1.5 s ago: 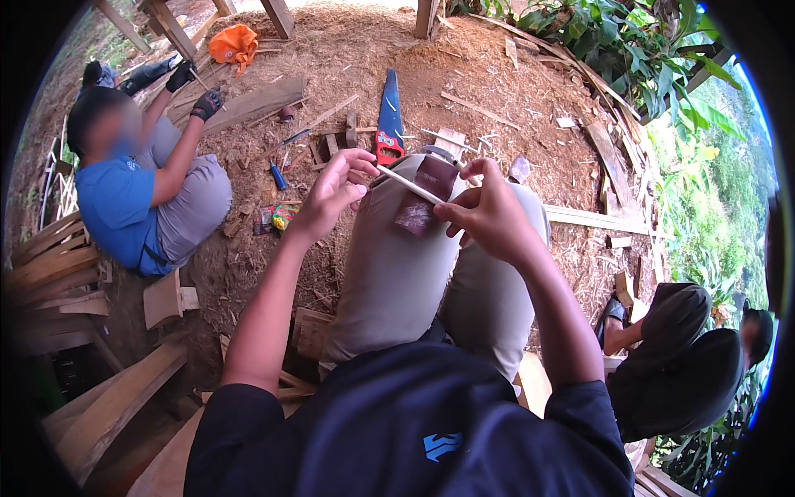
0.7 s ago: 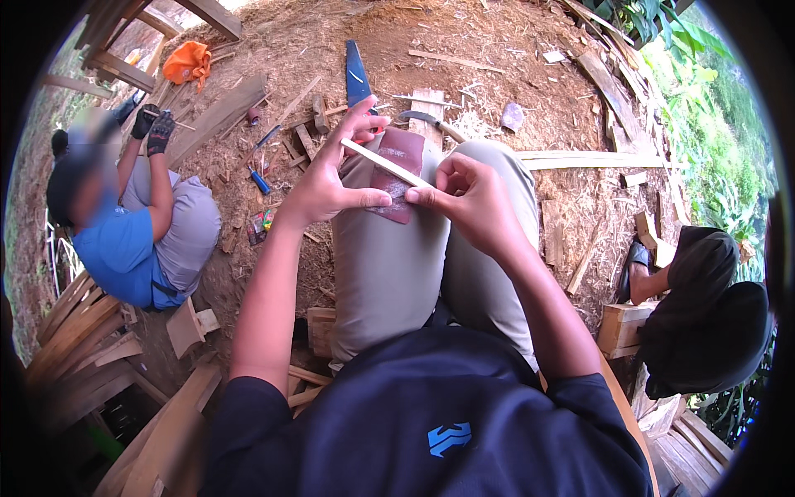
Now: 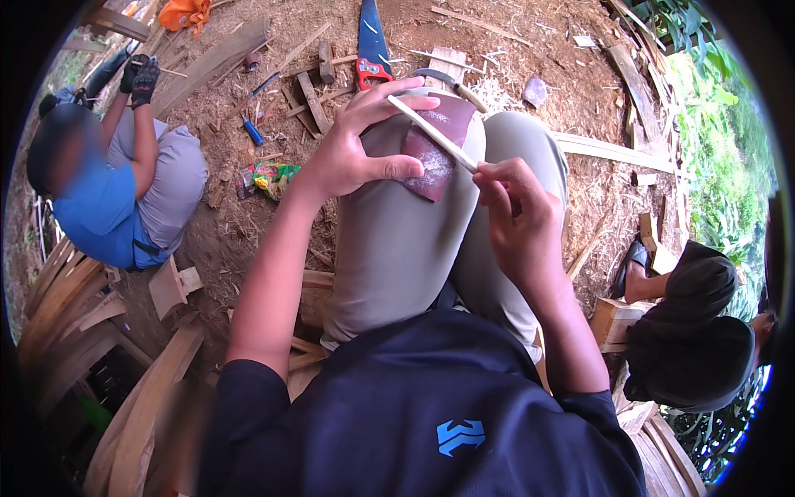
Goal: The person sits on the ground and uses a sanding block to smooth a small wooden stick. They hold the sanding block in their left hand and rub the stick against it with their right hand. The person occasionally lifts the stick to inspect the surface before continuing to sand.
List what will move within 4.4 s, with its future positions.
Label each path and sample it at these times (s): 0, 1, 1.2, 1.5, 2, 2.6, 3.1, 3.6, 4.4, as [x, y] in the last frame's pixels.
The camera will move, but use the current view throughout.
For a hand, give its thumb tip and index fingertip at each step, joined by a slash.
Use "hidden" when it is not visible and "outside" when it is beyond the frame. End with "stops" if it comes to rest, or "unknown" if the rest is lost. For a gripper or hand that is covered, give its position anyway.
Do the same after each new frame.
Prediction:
thin pale wooden stick: [432, 133] [431, 152] [415, 126] [430, 133] [416, 121] [438, 148] [439, 143] [444, 166] [450, 166]
maroon sandpaper piece: [436, 147] [422, 145] [419, 144] [423, 140] [410, 131] [419, 132] [416, 136] [420, 143] [420, 145]
left hand: [423, 179]/[431, 102] [411, 178]/[420, 104] [408, 171]/[417, 100] [413, 169]/[422, 99] [398, 166]/[413, 96] [411, 178]/[420, 95] [417, 181]/[417, 100] [416, 176]/[417, 107] [416, 186]/[414, 106]
right hand: [486, 179]/[487, 180] [482, 213]/[477, 200] [473, 179]/[471, 175] [484, 184]/[480, 177] [470, 178]/[469, 178] [486, 202]/[488, 198] [485, 179]/[485, 185] [484, 205]/[488, 207] [489, 204]/[493, 194]

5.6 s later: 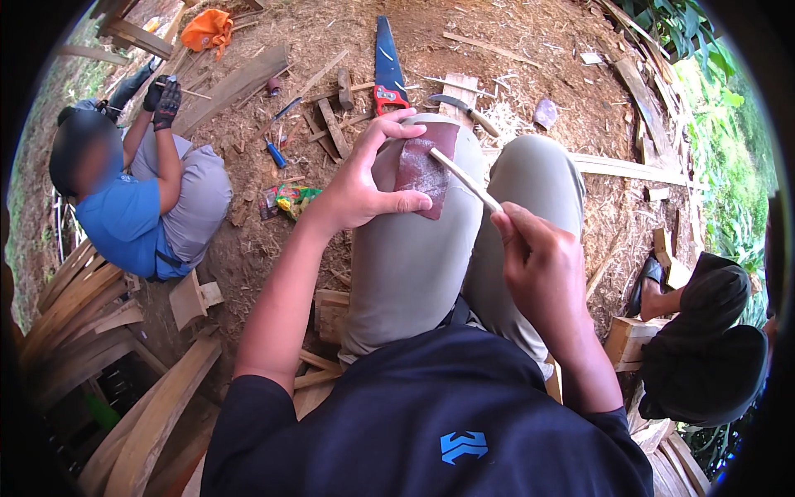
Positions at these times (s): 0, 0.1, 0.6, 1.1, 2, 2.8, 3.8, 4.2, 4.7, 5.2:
thin pale wooden stick: [466, 180] [462, 182] [468, 188] [456, 185] [455, 177] [456, 175] [436, 177] [429, 180] [426, 182] [434, 184]
maroon sandpaper piece: [425, 169] [424, 171] [422, 170] [420, 171] [420, 169] [430, 170] [423, 172] [417, 171] [408, 169] [416, 169]
left hand: [426, 210]/[419, 132] [427, 211]/[420, 133] [425, 210]/[418, 133] [425, 210]/[415, 135] [424, 208]/[414, 132] [431, 210]/[422, 133] [426, 209]/[415, 132] [420, 204]/[410, 132] [417, 181]/[404, 133] [426, 205]/[409, 133]
right hand: [496, 225]/[500, 218] [494, 229]/[498, 220] [503, 230]/[504, 221] [489, 227]/[490, 226] [493, 206]/[481, 242] [479, 215]/[488, 214] [463, 217]/[477, 212] [459, 219]/[473, 215] [474, 211]/[470, 233] [473, 220]/[473, 245]

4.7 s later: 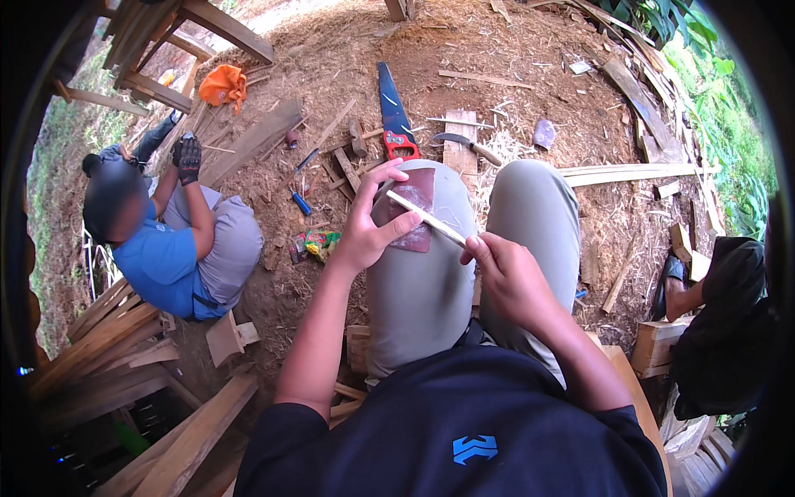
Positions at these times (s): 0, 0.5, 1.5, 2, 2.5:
thin pale wooden stick: [427, 219] [435, 219] [417, 200] [429, 221] [416, 200]
left hand: [419, 218]/[405, 177] [428, 238]/[409, 177] stops
right hand: [470, 239]/[472, 259] [471, 246]/[477, 269] [455, 232]/[470, 251] [458, 249]/[478, 264] [449, 235]/[471, 252]

